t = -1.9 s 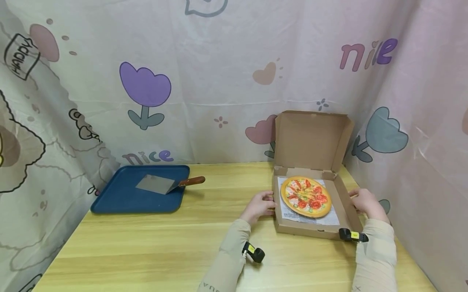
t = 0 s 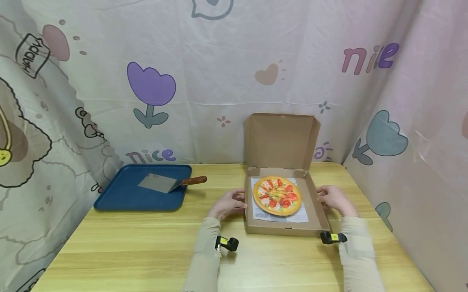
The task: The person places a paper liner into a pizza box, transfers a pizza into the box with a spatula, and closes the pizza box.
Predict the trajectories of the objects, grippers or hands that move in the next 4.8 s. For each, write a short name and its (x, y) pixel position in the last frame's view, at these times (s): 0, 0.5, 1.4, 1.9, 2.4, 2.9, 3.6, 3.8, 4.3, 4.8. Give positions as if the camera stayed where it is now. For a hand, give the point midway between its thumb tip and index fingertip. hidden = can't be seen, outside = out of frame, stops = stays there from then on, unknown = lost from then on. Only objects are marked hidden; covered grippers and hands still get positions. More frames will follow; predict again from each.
cardboard pizza box: (282, 178) (267, 177) (256, 176) (252, 177) stops
left hand: (242, 200) (228, 199) (216, 200) (212, 200) (211, 200) (212, 193) (203, 147) (204, 139) (208, 133) (214, 139)
right hand: (316, 198) (300, 194) (288, 193) (285, 193) (284, 192) (290, 188) (294, 153) (291, 142) (280, 137) (276, 136)

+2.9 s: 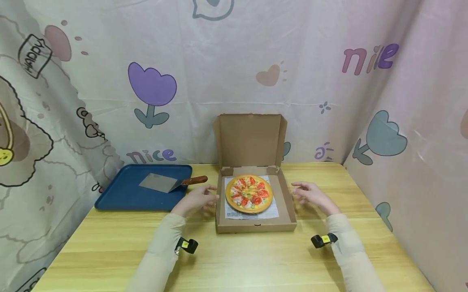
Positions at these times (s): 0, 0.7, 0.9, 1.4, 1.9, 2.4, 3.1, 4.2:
left hand: (213, 193) (203, 147) (205, 139) (208, 133) (214, 139) (215, 141) (213, 136) (214, 136)
right hand: (290, 188) (294, 153) (291, 142) (281, 137) (277, 136) (276, 139) (278, 133) (278, 133)

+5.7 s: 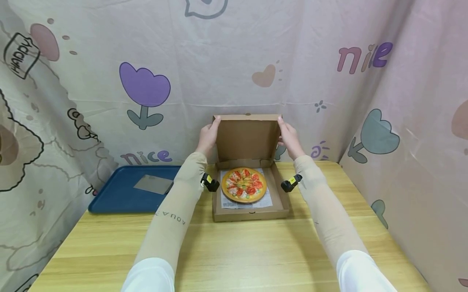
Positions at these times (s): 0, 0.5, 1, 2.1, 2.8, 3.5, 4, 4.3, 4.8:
cardboard pizza box: (249, 170) (249, 171) (249, 172) (250, 177) (250, 182) (250, 187) stops
left hand: (213, 120) (212, 122) (214, 128) (210, 141) (209, 153) (211, 165) (212, 170) (213, 173) (213, 177)
right hand: (277, 118) (278, 122) (280, 127) (280, 140) (281, 152) (280, 163) (280, 169) (279, 172) (279, 177)

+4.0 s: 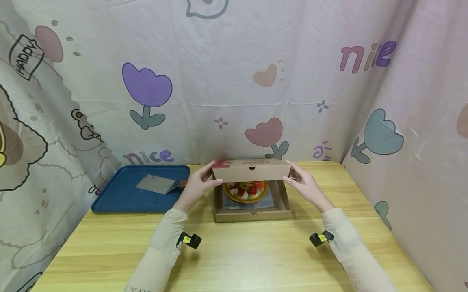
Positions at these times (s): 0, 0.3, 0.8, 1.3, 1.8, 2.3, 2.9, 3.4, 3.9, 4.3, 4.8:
left hand: (214, 170) (214, 173) (215, 177) (214, 179) (215, 183) (216, 186) (215, 190) (215, 193) (206, 189) (205, 200) (207, 203)
right hand: (282, 169) (281, 172) (281, 178) (280, 180) (279, 183) (279, 187) (278, 192) (278, 195) (287, 188) (289, 196) (286, 199)

